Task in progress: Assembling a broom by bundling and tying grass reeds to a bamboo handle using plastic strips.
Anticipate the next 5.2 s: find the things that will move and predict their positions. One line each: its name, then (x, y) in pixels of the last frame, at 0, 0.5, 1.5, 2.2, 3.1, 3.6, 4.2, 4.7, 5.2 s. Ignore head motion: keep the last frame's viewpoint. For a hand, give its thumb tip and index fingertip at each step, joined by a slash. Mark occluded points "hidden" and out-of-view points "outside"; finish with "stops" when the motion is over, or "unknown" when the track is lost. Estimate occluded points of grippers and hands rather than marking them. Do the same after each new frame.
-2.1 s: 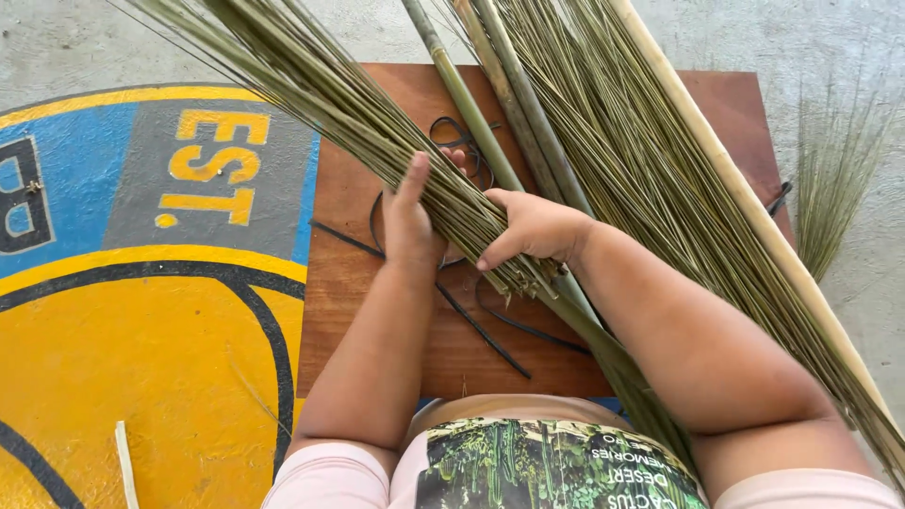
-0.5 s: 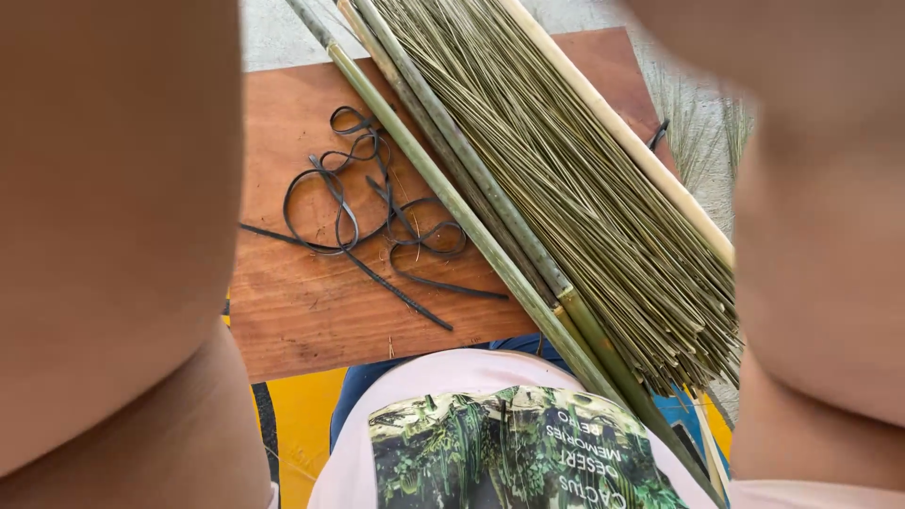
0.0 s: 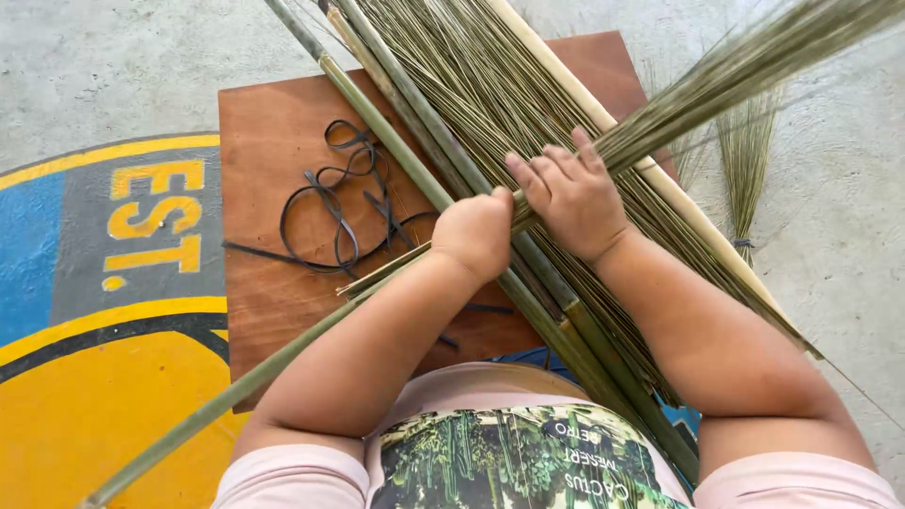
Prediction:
bundle of grass reeds: (629, 141) (629, 189) (625, 183) (624, 180) (631, 154) (608, 142) (617, 131) (597, 133) (594, 134)
green bamboo handle: (240, 389) (214, 340) (215, 336) (217, 332) (230, 321) (148, 376) (121, 459) (486, 197) (505, 178)
left hand: (494, 231)/(495, 212) (446, 305)/(437, 208) (466, 307)/(430, 212) (431, 258)/(434, 238) (485, 265)/(469, 216) (453, 253)/(480, 241) (475, 263)/(483, 219) (472, 254)/(476, 216) (471, 251)/(472, 214)
right hand: (535, 185)/(512, 154) (545, 212)/(542, 206) (555, 209)/(549, 205) (565, 215)/(559, 204) (554, 195)/(547, 186) (542, 172)/(539, 165) (555, 173)/(549, 163) (553, 148)/(539, 122) (613, 250)/(632, 241)

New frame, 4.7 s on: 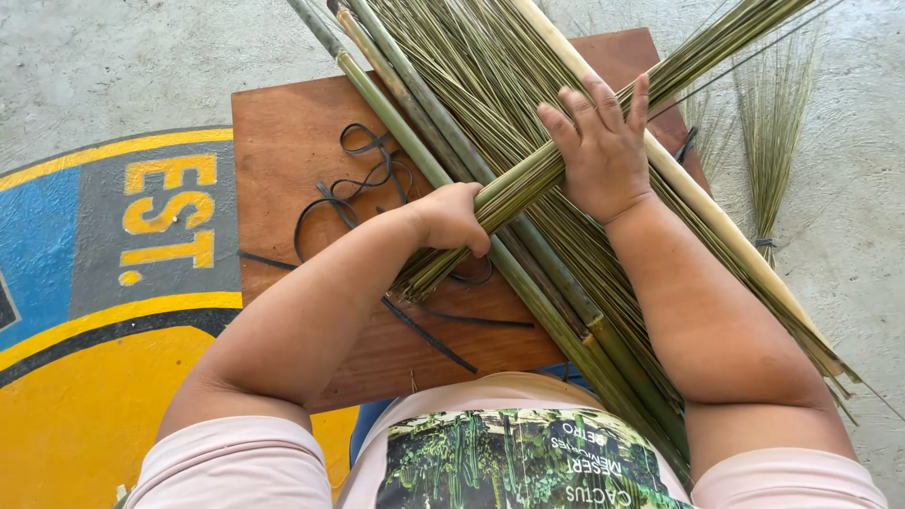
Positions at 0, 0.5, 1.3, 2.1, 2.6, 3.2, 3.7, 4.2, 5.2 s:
bundle of grass reeds: (608, 120) (604, 121) (626, 142) (624, 143) (628, 142) (626, 131) (617, 134) (628, 128) (629, 152)
green bamboo handle: (495, 192) (514, 172) (235, 344) (261, 336) (259, 334) (259, 333) (247, 336) (223, 348) (251, 306)
small handful of grass reeds: hidden hidden (657, 259) hidden hidden (831, 138) (681, 99) (650, 117) hidden
left hand: (483, 251)/(485, 212) (481, 248)/(481, 210) (467, 233)/(471, 203) (466, 234)/(470, 204) (467, 231)/(470, 203) (464, 227)/(466, 199) (460, 225)/(467, 156) (460, 237)/(478, 142) (470, 223)/(530, 180)
right hand: (562, 138)/(547, 112) (628, 240)/(648, 230) (636, 272)/(656, 253) unknown

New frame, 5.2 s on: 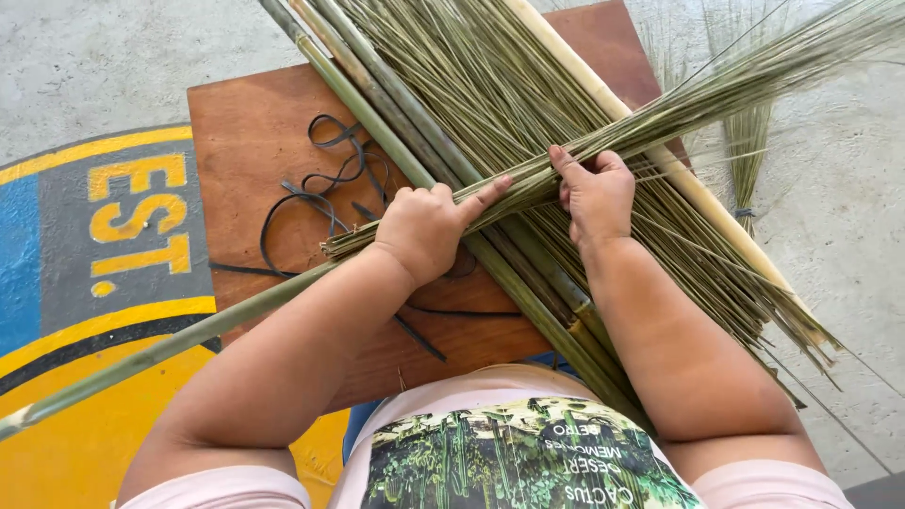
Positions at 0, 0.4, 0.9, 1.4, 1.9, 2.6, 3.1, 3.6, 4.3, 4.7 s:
bundle of grass reeds: (608, 144) (610, 149) (609, 152) (622, 152) (613, 156) (616, 153) (619, 154) (627, 160) (622, 158) (634, 157)
green bamboo handle: (226, 321) (233, 318) (235, 311) (240, 308) (235, 309) (240, 312) (240, 307) (235, 307) stops
left hand: (451, 224)/(509, 177) (451, 224)/(503, 176) (452, 228)/(504, 177) (451, 231)/(505, 180) (451, 233)/(504, 180) (450, 235)/(505, 179) (451, 234)/(505, 179) (452, 231)/(501, 173) (447, 231)/(492, 164) (442, 234)/(482, 160)
right hand: (554, 148)/(567, 163) (576, 173)/(620, 190) (588, 269)/(587, 208) (581, 228)/(585, 204) (582, 214)/(581, 199) (572, 220)/(580, 197) (589, 206)/(579, 184) (566, 207)/(574, 174) (557, 216)/(550, 161) (568, 201)/(568, 179)

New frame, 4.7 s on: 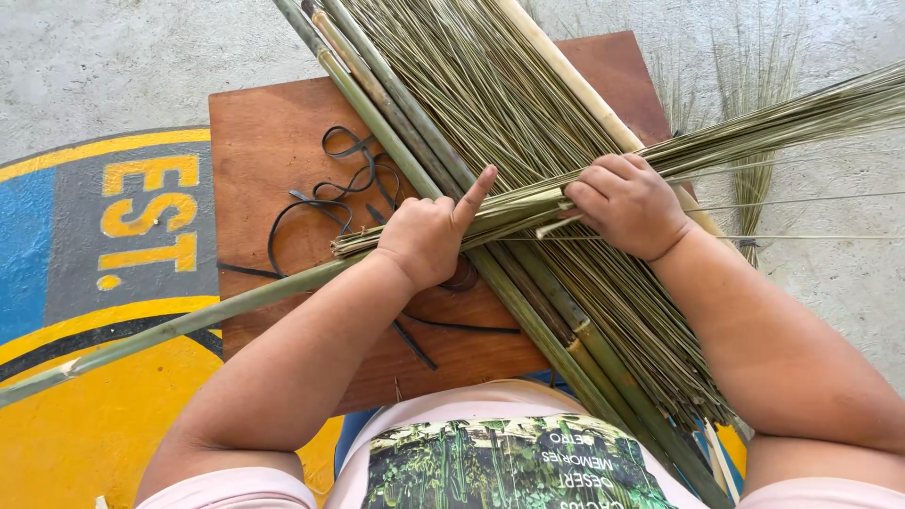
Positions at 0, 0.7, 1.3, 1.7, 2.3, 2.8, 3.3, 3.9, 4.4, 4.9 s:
bundle of grass reeds: (636, 170) (619, 177) (597, 184) (595, 186) (590, 182) (586, 181) (595, 176) (594, 163) (599, 160) (607, 158)
green bamboo handle: (240, 304) (229, 311) (215, 319) (213, 322) (213, 322) (208, 324) (203, 330) (226, 325) stops
left hand: (446, 239)/(488, 167) (446, 238)/(487, 162) (401, 292)/(396, 201) (407, 285)/(399, 231) (426, 302)/(391, 188) (420, 320)/(399, 206) (421, 298)/(410, 185) (416, 251)/(421, 189) (411, 245)/(414, 225) (422, 261)/(430, 196)
right hand: (570, 210)/(571, 189) (540, 259)/(513, 183) (524, 243)/(501, 192) (510, 263)/(485, 199) (476, 266)/(460, 201) (438, 268)/(409, 214) (434, 270)/(406, 209) (480, 261)/(452, 177) (535, 201)/(507, 176) (525, 223)/(500, 200)

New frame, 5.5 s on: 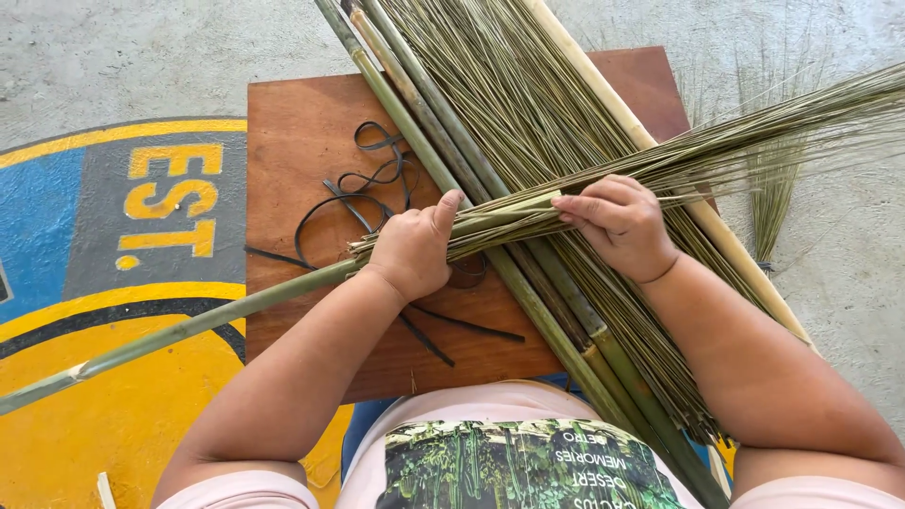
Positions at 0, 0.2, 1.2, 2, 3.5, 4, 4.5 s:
bundle of grass reeds: (629, 175) (624, 177) (626, 184) (617, 186) (608, 187) (610, 178) (614, 194)
green bamboo handle: (247, 304) (249, 303) (260, 298) (273, 292) (248, 311) (248, 303) (233, 322)
left hand: (443, 258)/(454, 192) (443, 256)/(454, 190) (440, 245)/(449, 212) (441, 254)/(446, 213) (453, 242)/(456, 220) (451, 236)/(455, 212) (463, 247)/(465, 209)
right hand: (561, 215)/(558, 202) (584, 198)/(584, 190) (580, 234)/(588, 211) (670, 309)/(687, 296) unknown

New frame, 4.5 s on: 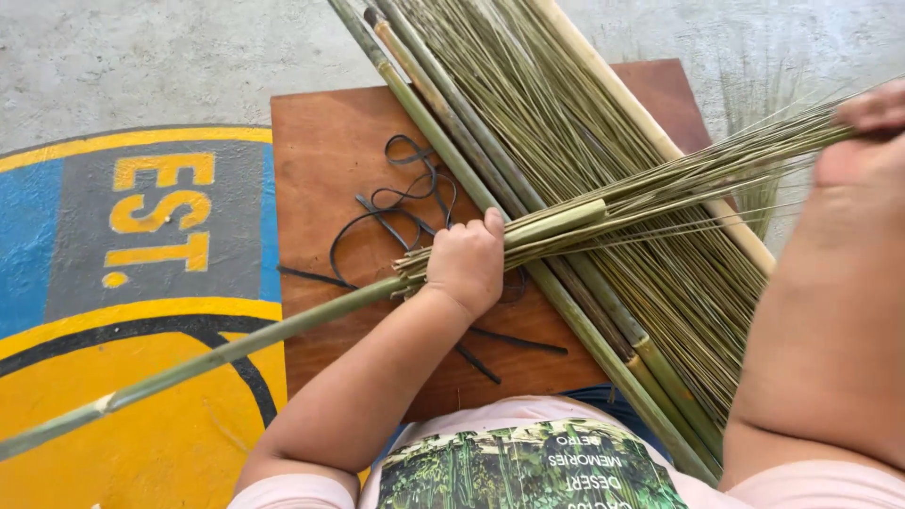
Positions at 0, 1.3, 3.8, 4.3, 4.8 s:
bundle of grass reeds: (636, 198) (643, 188) (599, 190) (618, 186) (608, 189)
green bamboo handle: (269, 335) (252, 322) (278, 308) (289, 304) (273, 308)
few thin grass reeds: (841, 130) (671, 94) hidden hidden hidden
left hand: (489, 253)/(490, 215) (469, 250)/(472, 192) (463, 239)/(461, 220) stops
right hand: outside/(900, 129) (576, 140)/(565, 176) unknown

